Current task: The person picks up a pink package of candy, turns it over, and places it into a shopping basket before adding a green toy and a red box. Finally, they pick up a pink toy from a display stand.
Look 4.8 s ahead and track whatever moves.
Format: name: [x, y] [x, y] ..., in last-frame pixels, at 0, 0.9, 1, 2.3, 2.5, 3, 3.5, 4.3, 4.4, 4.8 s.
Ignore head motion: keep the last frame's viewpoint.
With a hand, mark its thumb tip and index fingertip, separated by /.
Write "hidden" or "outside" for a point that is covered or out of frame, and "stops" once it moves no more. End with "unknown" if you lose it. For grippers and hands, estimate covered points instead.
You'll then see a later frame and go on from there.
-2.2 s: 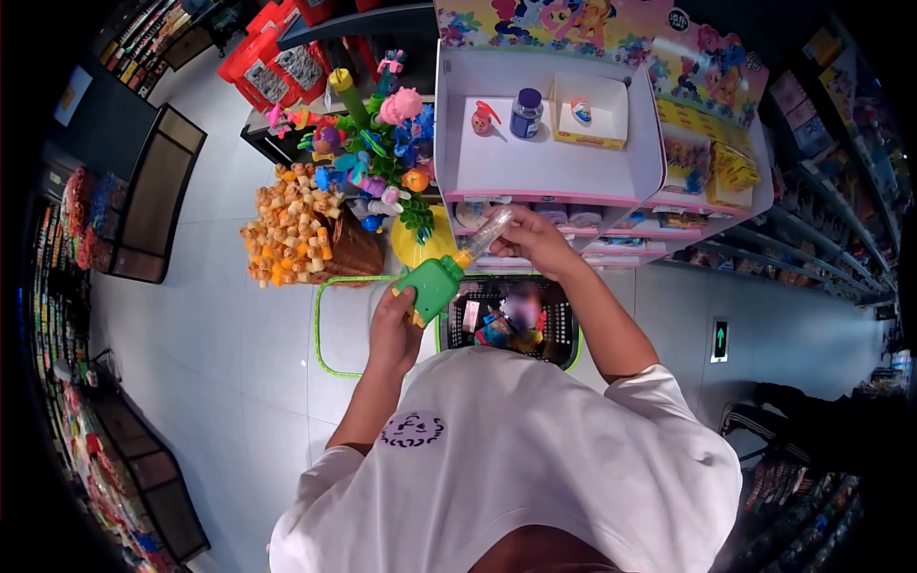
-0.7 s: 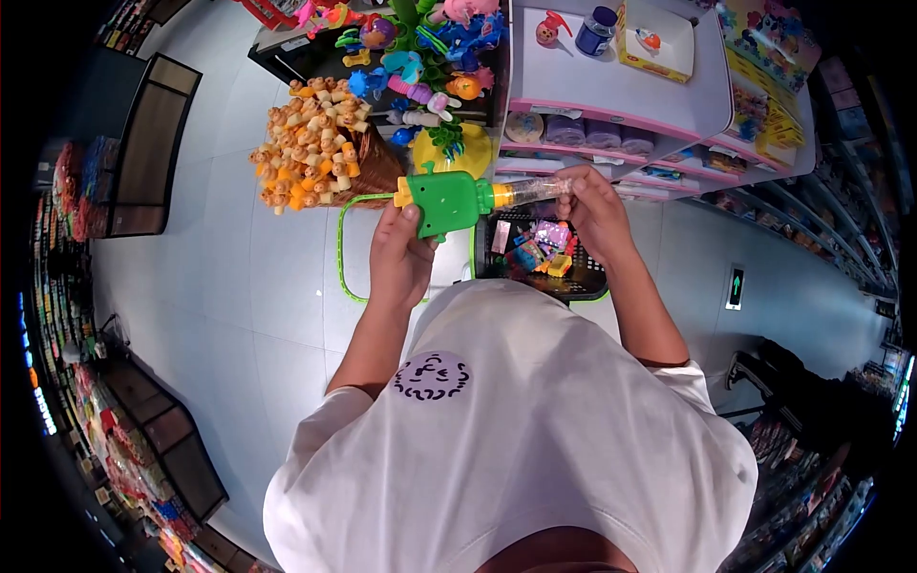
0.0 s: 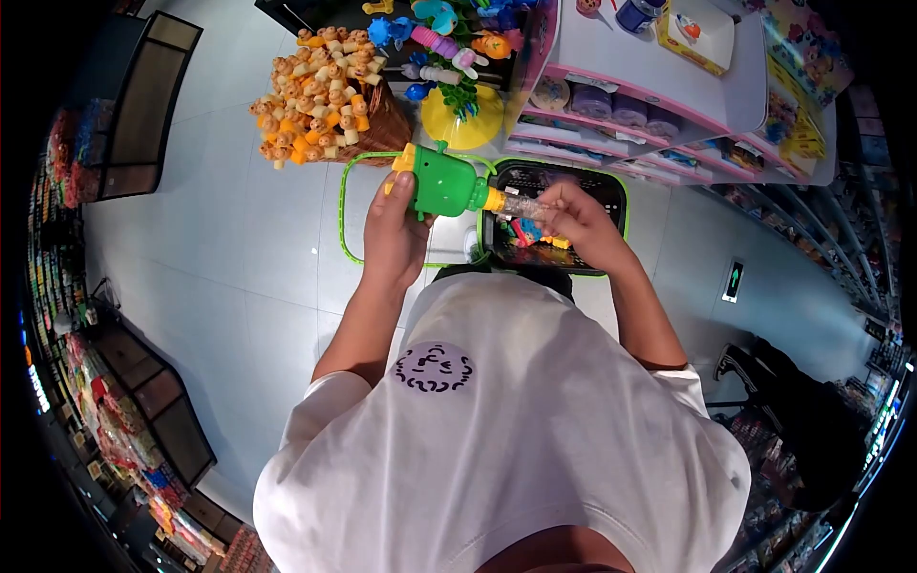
green and yellow toy with clear candy tube handle: [447, 183] [597, 191] [599, 193] [575, 200] [583, 195] [606, 157] [583, 141] [591, 150] [595, 150] [585, 168]
left hand: [406, 175]/[424, 168] [596, 204]/[588, 170] [610, 209]/[593, 162] [593, 197]/[555, 156] [604, 199]/[561, 146] [616, 190]/[594, 142] [599, 181]/[600, 169] [611, 193]/[610, 190] [613, 194]/[612, 189] [606, 212]/[599, 203]
right hand: [550, 210]/[544, 204] [634, 239]/[614, 244] [634, 240]/[611, 246] [601, 256]/[587, 243] [612, 243]/[593, 240] [639, 208]/[607, 226] [622, 195]/[593, 214] [597, 234]/[590, 235] [601, 235]/[591, 235] [594, 243]/[583, 244]

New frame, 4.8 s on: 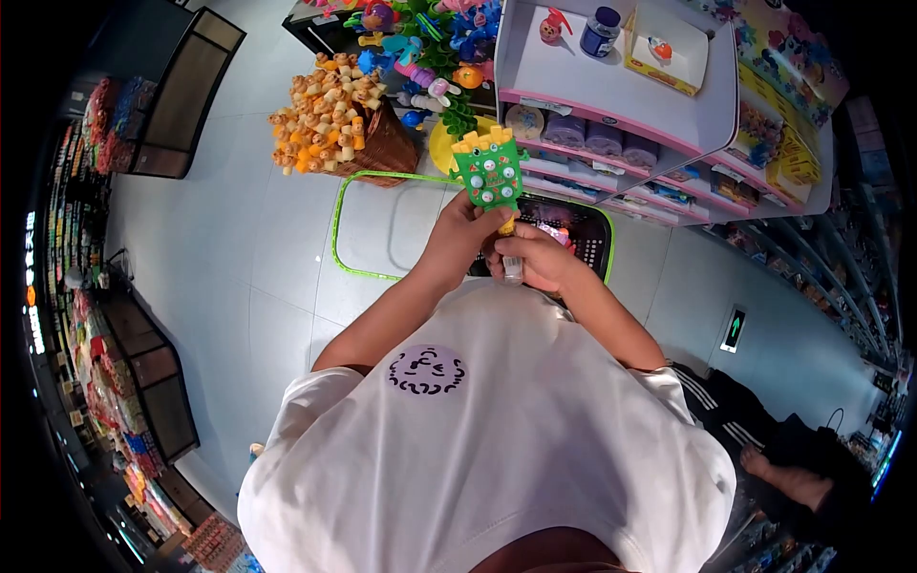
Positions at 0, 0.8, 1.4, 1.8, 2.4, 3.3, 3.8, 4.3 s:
green and yellow toy with clear candy tube handle: [490, 173] [410, 191] [376, 178] [378, 190] [441, 80] [413, 70] [389, 63] [389, 57]
left hand: [504, 213]/[505, 207] [395, 192]/[413, 191] [359, 175]/[376, 174] [373, 198]/[389, 189] [356, 208]/[360, 196] [352, 206]/[356, 196] [354, 207]/[357, 197] [358, 210]/[362, 200]
right hand: [499, 245]/[491, 247] [433, 259]/[422, 258] [398, 209]/[403, 194] [375, 190]/[389, 169] [440, 77]/[447, 80] [415, 71]/[418, 71] [387, 64]/[386, 66] [388, 61]/[390, 67]

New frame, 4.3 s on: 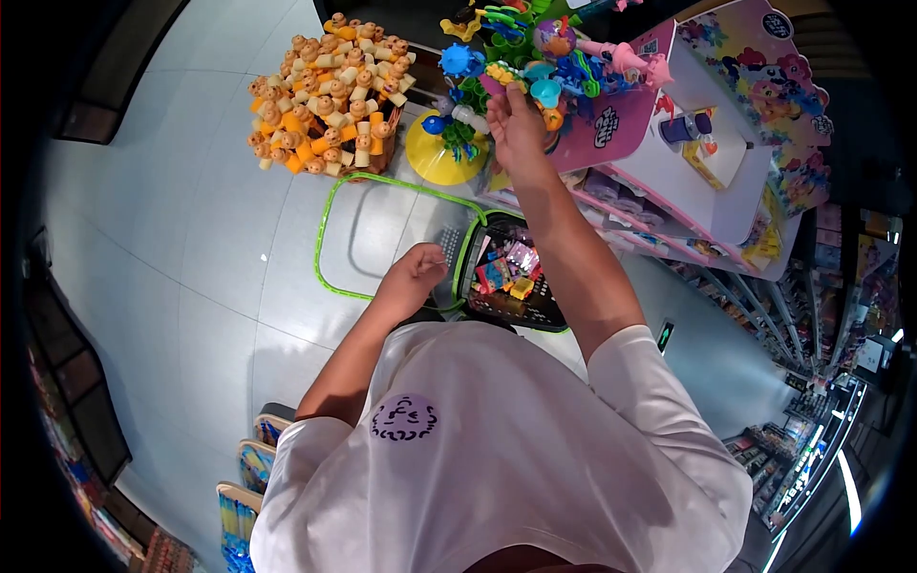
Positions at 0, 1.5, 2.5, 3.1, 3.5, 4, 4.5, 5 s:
black shopping basket with green handle: [513, 274] [513, 274] [526, 277] [546, 281] [575, 293] [592, 296] [606, 299] [623, 304]
left hand: [442, 269]/[444, 255] [383, 308]/[382, 312] [328, 252]/[320, 253] [373, 268]/[364, 279] [458, 292]/[448, 298] [534, 290]/[526, 288] [574, 299]/[569, 297] [619, 319]/[614, 314]
right hand: [512, 86]/[506, 91] [545, 343]/[547, 339] [499, 323]/[501, 322] [510, 329]/[509, 325] [576, 367]/[573, 364] [588, 387]/[585, 385] [613, 351]/[608, 349] [634, 367]/[632, 367]

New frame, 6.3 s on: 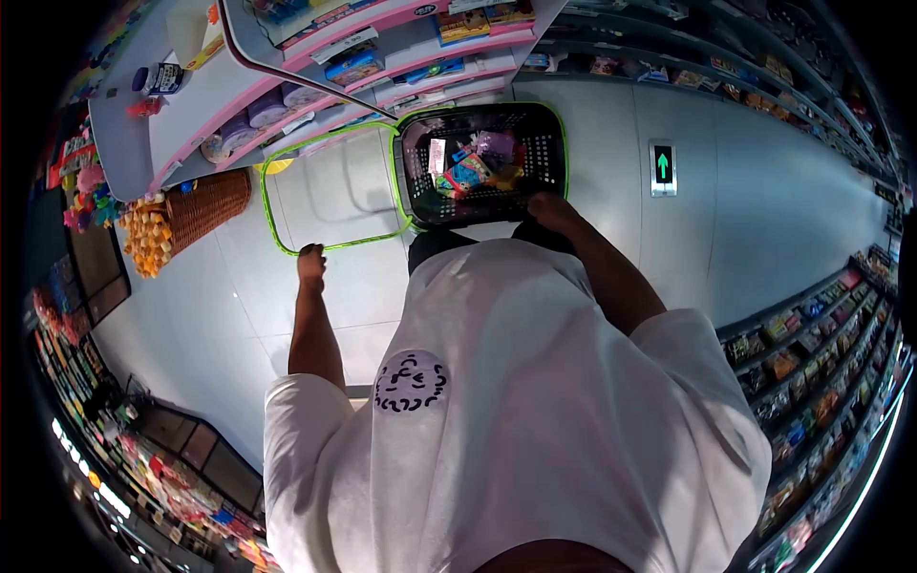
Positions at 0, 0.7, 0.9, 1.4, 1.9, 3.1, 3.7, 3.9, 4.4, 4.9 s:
red game box with blue and green front: [467, 173] [467, 173] [467, 173] [467, 173] [467, 173] [475, 165] [518, 170] [532, 146] [727, 15] hidden
left hand: [321, 246]/[321, 244] [437, 238]/[441, 237] [435, 226]/[436, 227] [438, 192]/[438, 194] [472, 184]/[470, 186] [465, 168]/[458, 170] [489, 190]/[487, 178] [486, 189]/[486, 175] [695, 42]/outside unknown
right hand: [530, 206]/[534, 210] [588, 183]/[590, 183] [560, 195]/[562, 196] [537, 154]/[538, 152] [527, 147]/[530, 147] [511, 161]/[514, 159] [532, 156]/[529, 148] [563, 139]/[557, 117] [802, 53]/[797, 6] unknown

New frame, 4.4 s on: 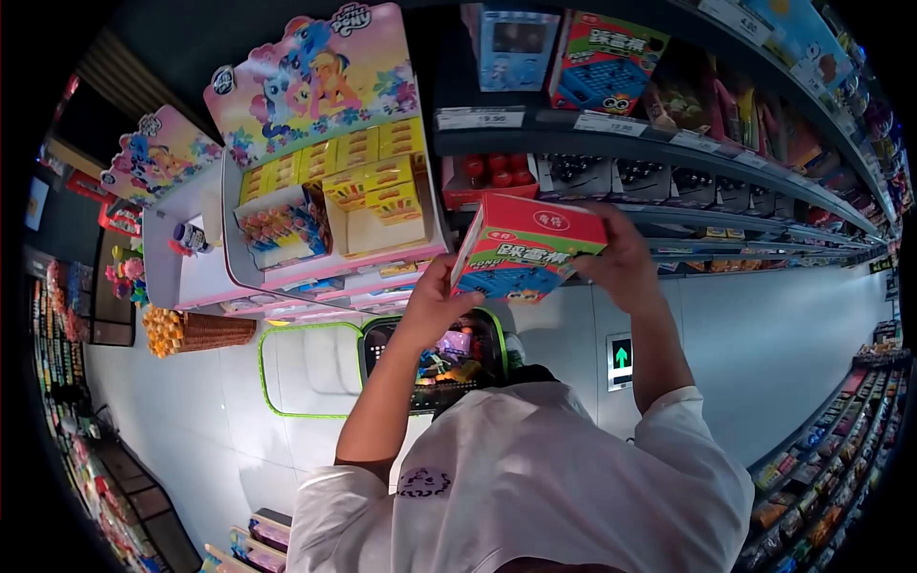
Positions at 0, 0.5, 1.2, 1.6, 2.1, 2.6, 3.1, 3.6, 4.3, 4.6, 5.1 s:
black shopping basket with green handle: [437, 358] [437, 358] [437, 358] [437, 358] [437, 358] [437, 358] [437, 358] [437, 358] [420, 358] [405, 355] [398, 360]
red game box with blue and green front: [527, 251] [644, 144] [623, 76] [616, 78] [616, 78] hidden hidden hidden hidden hidden hidden
left hand: [479, 296]/[470, 260] [572, 147]/[571, 92] [589, 89]/[576, 69] [536, 148]/[528, 123] [326, 411]/[328, 411] [287, 420]/[282, 425] [279, 394]/[272, 392] [332, 397]/[327, 391] [328, 429]/[321, 429] [292, 453]/[291, 452] [320, 453]/[318, 452]
right hand: [571, 266]/[579, 207] [696, 169]/[718, 119] [670, 88]/[680, 60] [671, 104]/[681, 78] [464, 348]/[460, 337] [498, 419]/[506, 418] [444, 415]/[449, 414] [468, 420]/[471, 419] [460, 410]/[464, 411] [405, 406]/[408, 406] [278, 399]/[278, 406]

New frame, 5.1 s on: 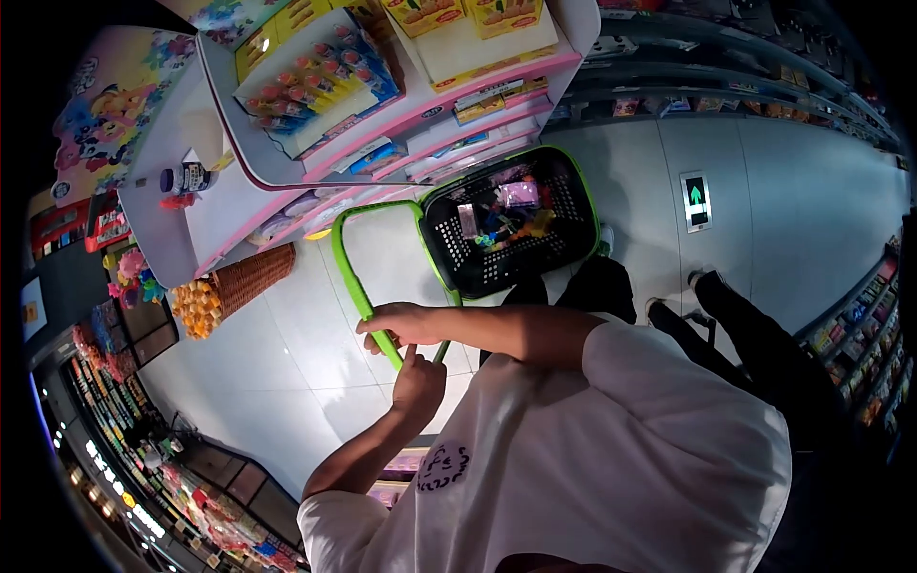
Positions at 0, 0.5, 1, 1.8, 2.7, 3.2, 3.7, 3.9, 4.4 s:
black shopping basket with green handle: [509, 222] [493, 232] [489, 237] [471, 264] [407, 279] [400, 265] [417, 265] [408, 254] [408, 254]
left hand: [433, 377]/[429, 376] [407, 354]/[369, 335] [414, 345]/[397, 328] [415, 354]/[387, 334] [327, 364]/[313, 344] [300, 366]/[300, 356] [255, 387]/[256, 380] [261, 384]/[263, 379] [154, 347]/[150, 338]
right hand: [364, 328]/[364, 337] [370, 337]/[373, 338] [381, 330]/[396, 325] [377, 339]/[383, 336] [298, 341]/[305, 339] [294, 313]/[299, 313] [317, 316]/[321, 314] [272, 320]/[277, 316] [125, 297]/[124, 293]

